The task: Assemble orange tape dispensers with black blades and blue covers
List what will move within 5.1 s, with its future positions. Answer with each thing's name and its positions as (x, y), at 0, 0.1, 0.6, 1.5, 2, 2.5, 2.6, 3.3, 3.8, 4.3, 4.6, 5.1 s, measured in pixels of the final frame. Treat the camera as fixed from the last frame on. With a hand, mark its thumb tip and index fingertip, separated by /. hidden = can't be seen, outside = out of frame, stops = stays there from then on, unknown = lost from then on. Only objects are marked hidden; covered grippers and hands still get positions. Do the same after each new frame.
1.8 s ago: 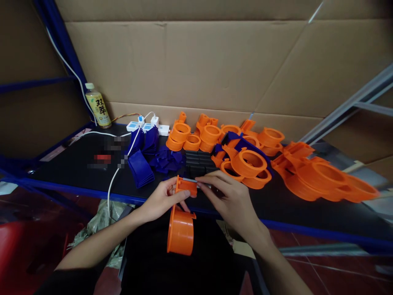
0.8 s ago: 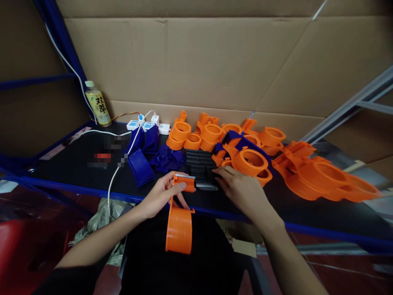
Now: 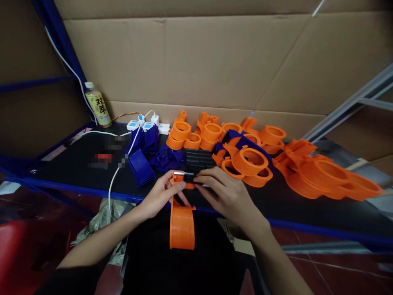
orange tape dispenser body: (182, 215) (183, 214) (182, 213) (167, 210) (167, 210) (172, 209) (171, 209) (168, 212) (169, 216) (171, 219) (173, 220) (180, 222)
serrated metal blade: (181, 173) (182, 172) (179, 171) (166, 165) (166, 165) (166, 166) (167, 166) (166, 168) (172, 170) (174, 172) (174, 173) (179, 173)
black roller: (189, 178) (186, 177) (178, 176) (169, 170) (169, 170) (169, 170) (170, 171) (170, 172) (174, 174) (174, 178) (174, 179) (179, 179)
small blue end cap: hidden hidden hidden hidden hidden hidden hidden (184, 174) (186, 177) (185, 180) (185, 182) (191, 183)
left hand: (187, 181)/(187, 177) (186, 181)/(187, 178) (184, 180)/(184, 175) (169, 169)/(176, 171) (168, 168)/(176, 171) (170, 169)/(176, 167) (170, 169)/(175, 168) (169, 169)/(177, 175) (176, 173)/(178, 176) (182, 184)/(179, 176) (182, 184)/(181, 177) (174, 180)/(186, 171)
right hand: (202, 186)/(195, 181) (197, 184)/(190, 180) (196, 189)/(182, 182) (181, 173)/(180, 172) (185, 185)/(184, 184) (189, 174)/(183, 171) (188, 175)/(181, 171) (184, 182)/(180, 165) (186, 187)/(185, 171) (187, 191)/(185, 178) (190, 191)/(185, 180) (191, 191)/(189, 178)

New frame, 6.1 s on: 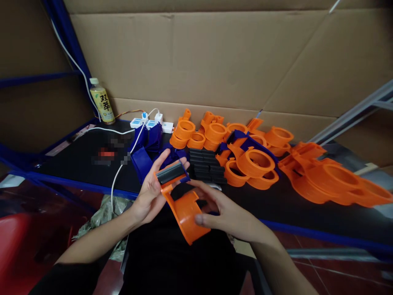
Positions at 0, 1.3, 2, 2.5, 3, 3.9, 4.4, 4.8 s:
orange tape dispenser body: (185, 210) (171, 208) (176, 199) (176, 203) (178, 202) (177, 204) (177, 203) (175, 206)
serrated metal blade: (169, 168) (161, 168) hidden hidden hidden hidden (163, 187) (161, 195)
blue dispenser cover: (143, 163) (144, 160) (176, 175) (176, 180) (177, 179) (180, 190) (189, 209) (188, 213)
left hand: (160, 176)/(170, 151) (155, 178)/(175, 165) (160, 166)/(174, 161) (162, 166)/(169, 157) (163, 167)/(174, 158) (171, 185)/(169, 163) (174, 218)/(179, 177) (174, 232)/(182, 183)
right hand: (192, 213)/(184, 178) (150, 152)/(154, 152) (184, 185)/(183, 178) (183, 194)/(179, 183) (185, 192)/(182, 181) (186, 189)/(186, 179) (191, 191)/(194, 187) (191, 196)/(193, 192)

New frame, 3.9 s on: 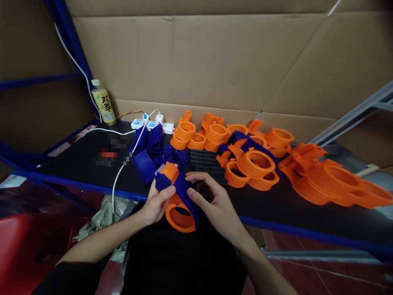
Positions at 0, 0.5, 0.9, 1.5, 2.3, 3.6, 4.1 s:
orange tape dispenser body: (178, 205) (177, 203) (176, 207) (184, 210) (371, 187) (304, 169) (292, 177)
serrated metal blade: hidden (163, 188) (162, 195) (160, 176) hidden hidden hidden
blue dispenser cover: (181, 190) (190, 209) (188, 214) (186, 192) (384, 146) (293, 146) (286, 161)
left hand: (172, 186)/(170, 163) (175, 218)/(180, 178) (175, 232)/(183, 184) (175, 196)/(175, 169) (185, 187)/(189, 172) (189, 189)/(195, 186) (189, 189)/(195, 186)
right hand: (187, 190)/(186, 180) (192, 191)/(194, 188) (191, 196)/(193, 193) (192, 207)/(192, 184) (313, 201)/outside (301, 177)/(322, 157) (291, 186)/(308, 170)

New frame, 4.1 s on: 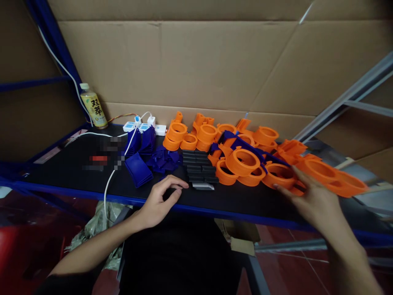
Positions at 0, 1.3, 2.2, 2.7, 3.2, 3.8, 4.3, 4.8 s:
orange tape dispenser body: (313, 169) (302, 158) (171, 216) (178, 214) stops
serrated metal blade: hidden hidden (198, 185) (198, 185) (200, 185) (190, 180) (187, 178) (199, 172)
left hand: (181, 190)/(187, 186) (182, 194)/(189, 182) (172, 177)/(180, 174) (178, 181)/(184, 173) (188, 194)/(187, 175) stops
right hand: (277, 180)/(291, 165) (293, 180)/(331, 157) (207, 188)/(204, 187) (208, 187)/(207, 188) (208, 182)/(208, 183) (199, 179)/(198, 178) (199, 178)/(197, 173) (205, 176)/(204, 173)

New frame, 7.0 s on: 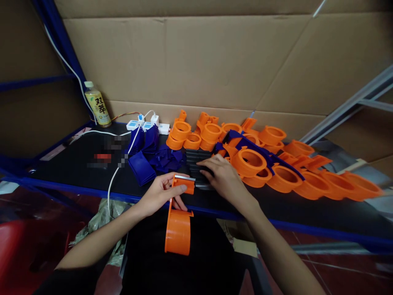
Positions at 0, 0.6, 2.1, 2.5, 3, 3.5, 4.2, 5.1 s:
orange tape dispenser body: (178, 219) (184, 215) (169, 215) (172, 211) (172, 213) (171, 214) (176, 213) (177, 215)
serrated metal blade: (185, 177) (181, 173) (180, 175) (174, 169) (174, 170) (173, 171) (174, 172) (173, 175)
black roller: hidden (184, 180) (180, 182) (176, 175) (176, 175) (173, 177) (174, 178) (173, 181)
small blue end cap: hidden hidden (178, 154) (186, 166) (185, 176) (184, 179) (185, 180) (185, 182)
left hand: (188, 186)/(190, 176) (189, 186)/(188, 178) (181, 179)/(183, 178) (177, 171)/(178, 173) (176, 171)/(178, 172) (180, 181)/(179, 174) (182, 181)/(179, 174) (181, 184)/(179, 176)
right hand: (202, 169)/(196, 164) (197, 184)/(190, 180) (175, 157)/(177, 150) (189, 168)/(183, 158) (189, 185)/(184, 170) (188, 187)/(182, 173) (191, 191)/(181, 174) (189, 194)/(185, 178)

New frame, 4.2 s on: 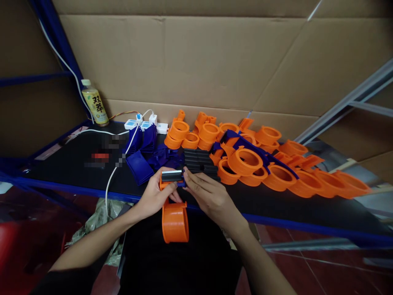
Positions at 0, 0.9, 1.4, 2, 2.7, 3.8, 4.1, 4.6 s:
orange tape dispenser body: (174, 211) (175, 213) (192, 220) (177, 250) (158, 234) (187, 206) (190, 206) (190, 205)
serrated metal blade: (172, 171) (171, 174) (177, 172) (171, 192) hidden hidden hidden hidden
black roller: (172, 177) (171, 180) (179, 178) (172, 199) hidden hidden hidden hidden
small blue end cap: (184, 179) (183, 181) (191, 178) (186, 206) hidden hidden hidden hidden
blue dispenser cover: (139, 167) (139, 167) (139, 167) (139, 167) (138, 159) (177, 177) (187, 179) (188, 183)
left hand: (180, 180)/(177, 173) (179, 183)/(177, 175) (172, 188)/(181, 163) (156, 221)/(183, 189) (145, 189)/(178, 183) (167, 175)/(173, 169) (170, 181)/(168, 169) (172, 186)/(168, 171)
right hand: (189, 189)/(179, 173) (187, 192)/(183, 176) (196, 188)/(185, 172) (163, 155)/(160, 155) (142, 148)/(146, 150) (187, 187)/(196, 186) (187, 187)/(194, 178) (186, 190)/(194, 183)

